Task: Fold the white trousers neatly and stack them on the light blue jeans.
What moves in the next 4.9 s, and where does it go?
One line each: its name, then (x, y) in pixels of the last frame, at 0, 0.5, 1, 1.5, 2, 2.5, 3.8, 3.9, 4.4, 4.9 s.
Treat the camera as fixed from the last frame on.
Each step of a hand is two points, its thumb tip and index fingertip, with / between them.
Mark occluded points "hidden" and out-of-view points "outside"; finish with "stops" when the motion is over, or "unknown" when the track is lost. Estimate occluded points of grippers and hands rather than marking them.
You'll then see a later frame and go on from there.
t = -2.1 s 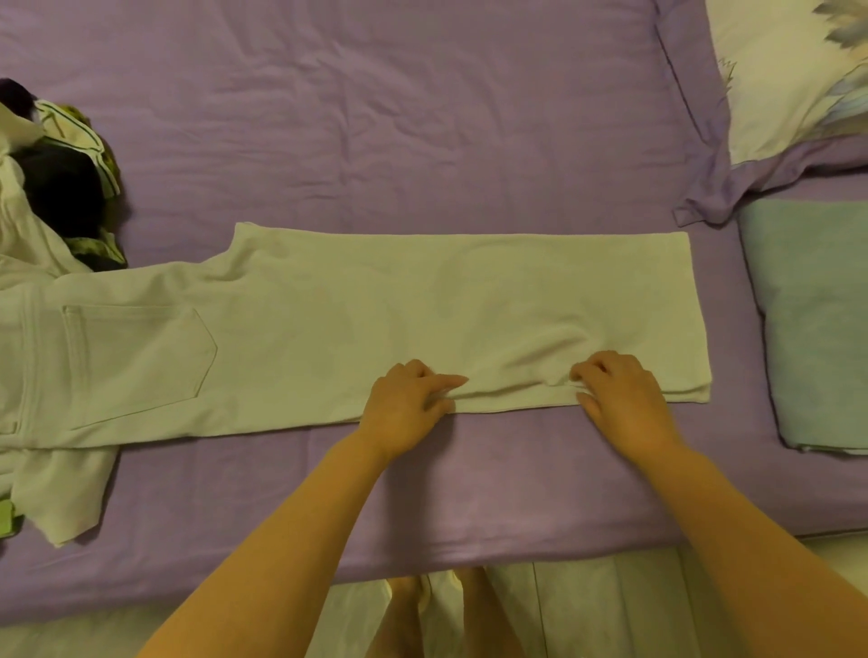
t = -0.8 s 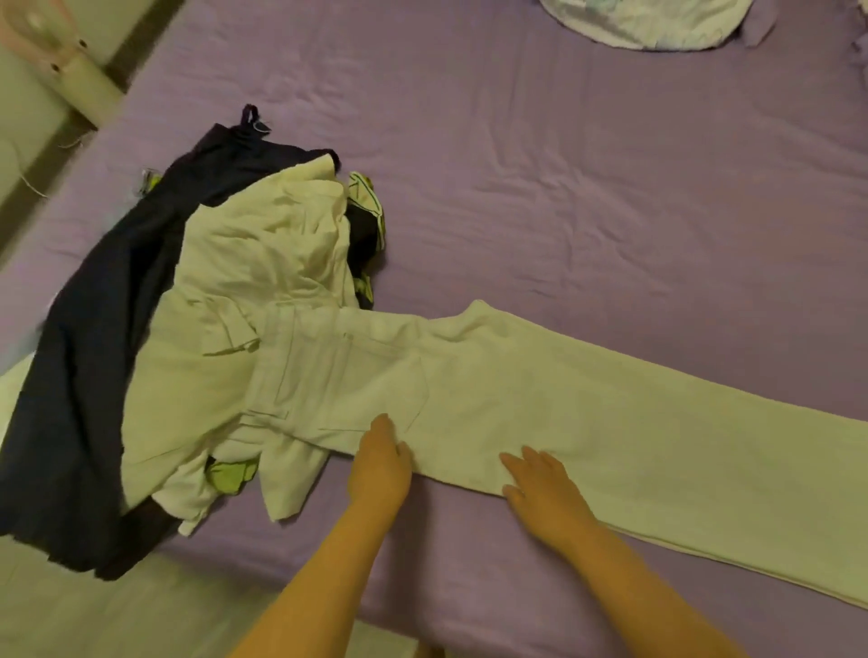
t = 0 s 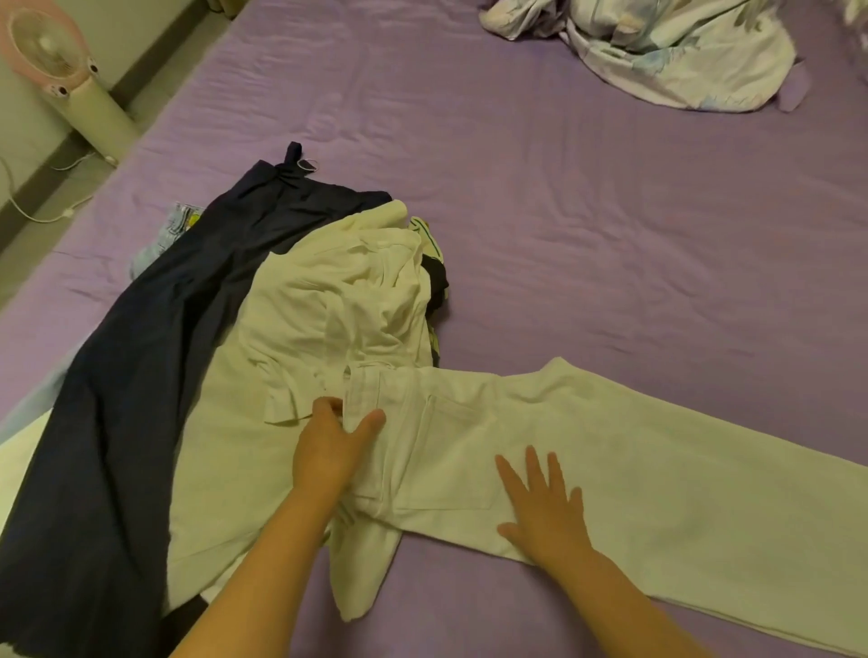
white trousers: (624, 488) (723, 506) (800, 533) (796, 532) (797, 535) (859, 551) outside outside outside outside
left hand: (379, 408)/(343, 400) (563, 409)/(598, 439) (652, 509)/(630, 454) (684, 527)/(636, 477) (639, 516)/(618, 451) (647, 444)/(668, 453) outside/(785, 492) outside/(770, 493) outside outside
right hand: (497, 520)/(502, 452) (623, 427)/(574, 422) (719, 512)/(739, 478) (742, 524)/(770, 494) (732, 508)/(751, 476) (650, 483)/(657, 447) outside outside outside outside

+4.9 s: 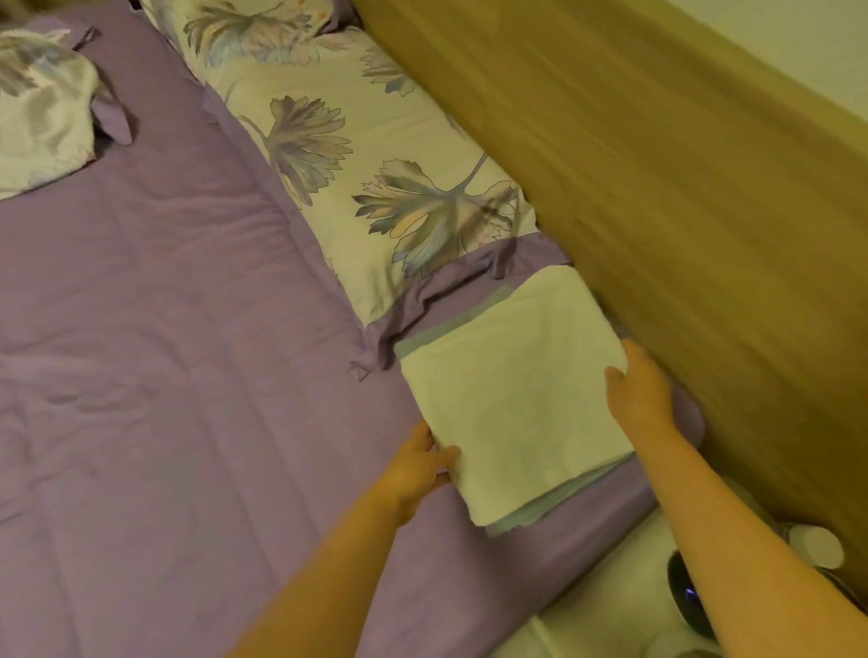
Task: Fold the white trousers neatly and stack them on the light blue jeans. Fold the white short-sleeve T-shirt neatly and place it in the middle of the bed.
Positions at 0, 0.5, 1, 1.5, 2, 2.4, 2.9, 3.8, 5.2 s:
left hand: (458, 446)/(448, 410) (455, 469)/(421, 423) (223, 627)/(223, 589) outside unknown
right hand: (606, 365)/(618, 342) (503, 427)/(522, 382) (311, 554)/(313, 492) outside outside outside outside outside unknown

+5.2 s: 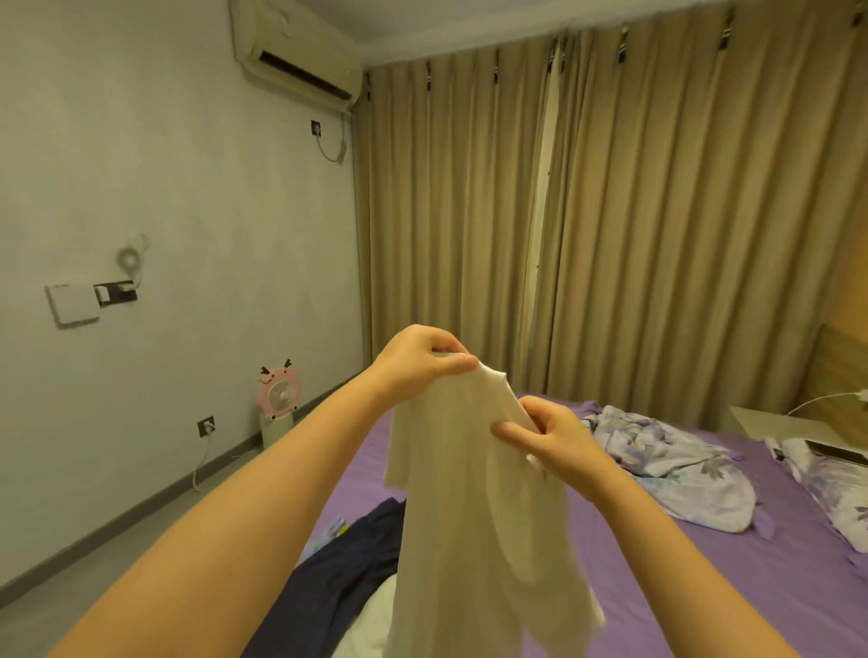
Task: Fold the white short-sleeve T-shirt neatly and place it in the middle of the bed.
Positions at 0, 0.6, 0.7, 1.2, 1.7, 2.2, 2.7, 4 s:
white short-sleeve T-shirt: (468, 522) (455, 574) (465, 589) outside outside outside outside outside
left hand: (476, 360)/(473, 364) (384, 322)/(386, 340) (375, 318)/(377, 341) (475, 388)/(483, 395) (703, 481)/(676, 499) (779, 503)/(744, 524) (805, 583)/(787, 588) outside
right hand: (492, 425)/(512, 437) (579, 439)/(579, 438) (584, 470)/(586, 440) (828, 473)/(845, 507) outside outside outside outside

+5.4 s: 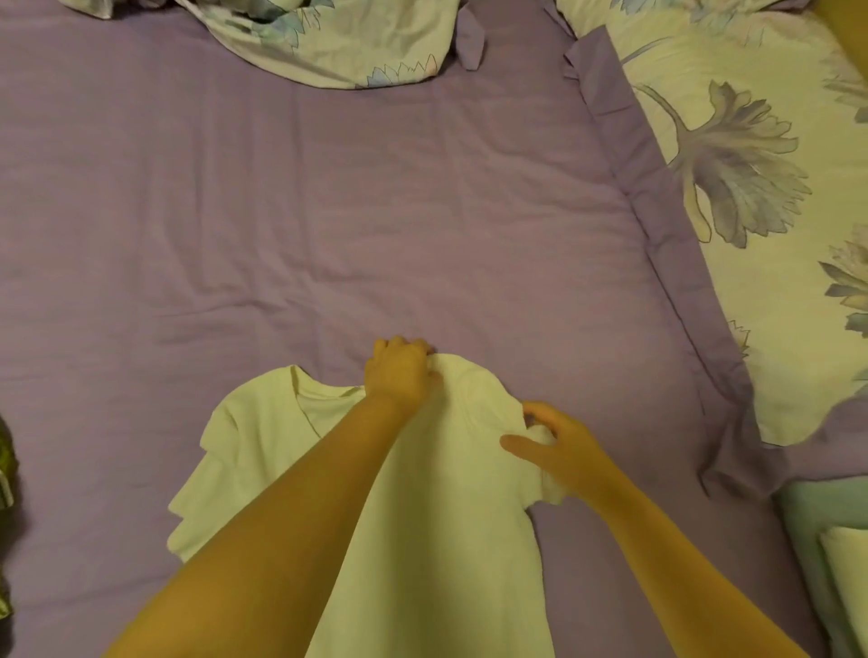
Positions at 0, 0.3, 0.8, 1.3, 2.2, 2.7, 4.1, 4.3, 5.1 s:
white short-sleeve T-shirt: (420, 543) (415, 537) (411, 536) (388, 541) (420, 543) (404, 531) (409, 610) (398, 619) (399, 604)
left hand: (432, 365)/(428, 346) (444, 356)/(440, 354) (495, 369)/(484, 347) (486, 398)/(490, 376) (349, 390)/(334, 359) (299, 372)/(279, 363) outside outside outside
right hand: (503, 439)/(512, 434) (541, 447)/(554, 434) (596, 422)/(593, 411) (577, 437)/(597, 390) (472, 387)/(472, 363) (441, 366)/(443, 344) outside/(315, 638) outside outside

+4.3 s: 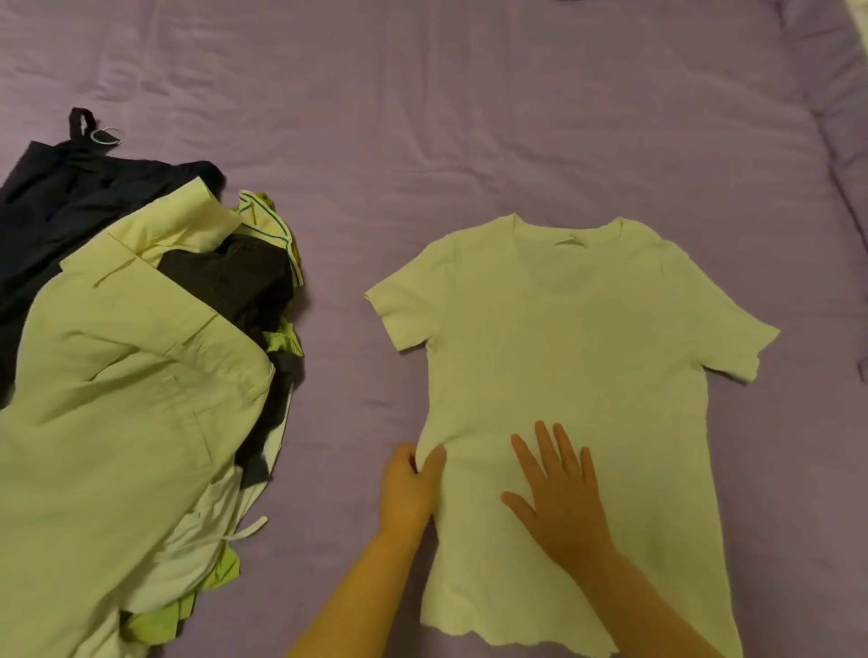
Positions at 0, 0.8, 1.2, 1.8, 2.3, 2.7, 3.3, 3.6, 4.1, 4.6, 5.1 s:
white short-sleeve T-shirt: (570, 427) (566, 422) (556, 426) (551, 428) (556, 432) (556, 432) (554, 386) (559, 381) (554, 393) (566, 386) (566, 382)
left hand: (442, 448)/(434, 460) (413, 577)/(404, 583) (598, 616)/(608, 579) (605, 614)/(617, 565) (620, 553)/(614, 533) (662, 431)/(653, 416) (706, 284)/(682, 289) (634, 252)/(675, 273) (565, 307)/(554, 290) (414, 291)/(395, 269) (402, 295)/(392, 302)
right hand: (508, 468)/(526, 466) (575, 590)/(570, 529) (684, 607)/(717, 559) (735, 625)/(753, 579) (729, 549)/(725, 511) (734, 416)/(737, 392) (739, 313)/(750, 321) (708, 266)/(686, 278) (614, 328)/(631, 285) (456, 321)/(469, 273) (431, 309)/(444, 270)

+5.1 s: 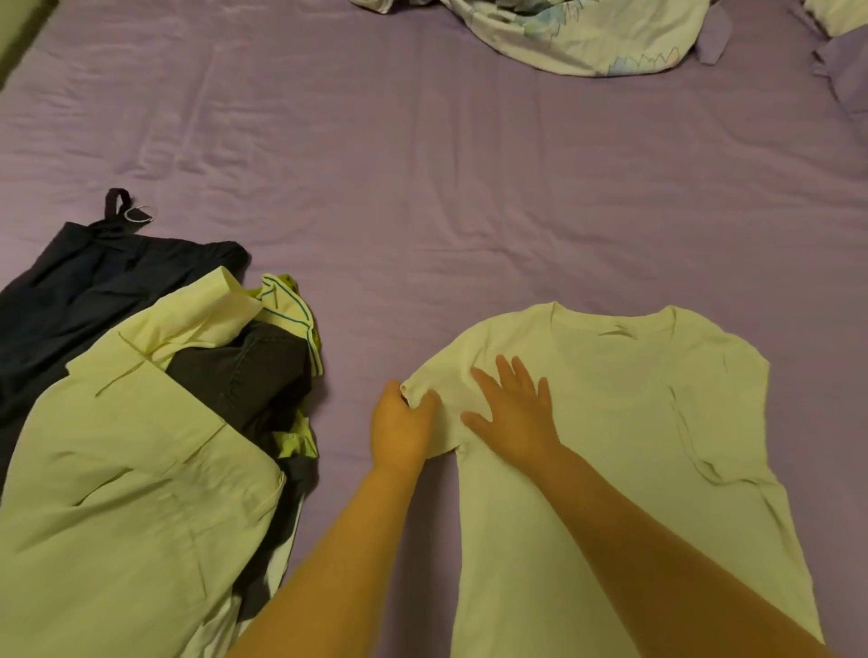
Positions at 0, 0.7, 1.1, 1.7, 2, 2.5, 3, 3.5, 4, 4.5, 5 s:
white short-sleeve T-shirt: (617, 495) (622, 508) (617, 530) (627, 551) (628, 533) (620, 499) (624, 500) (614, 470) (616, 448) (612, 428) (595, 434)
left hand: (430, 393)/(418, 401) (503, 450)/(509, 407) (509, 498)/(477, 442) outside (572, 594)/(575, 569) (660, 577)/(675, 533) (674, 499)/(692, 494) (574, 388)/(562, 404) (507, 350)/(498, 348) (473, 304)/(474, 309) (657, 419)/(631, 383)
right hand: (460, 407)/(475, 360) (521, 426)/(535, 373) (565, 501)/(563, 454) outside/(569, 624) (649, 622)/(624, 605) (673, 550)/(652, 541) (711, 501)/(674, 498) (664, 540)/(655, 488) (686, 383)/(696, 390) (683, 339)/(694, 339) (727, 352)/(742, 346)

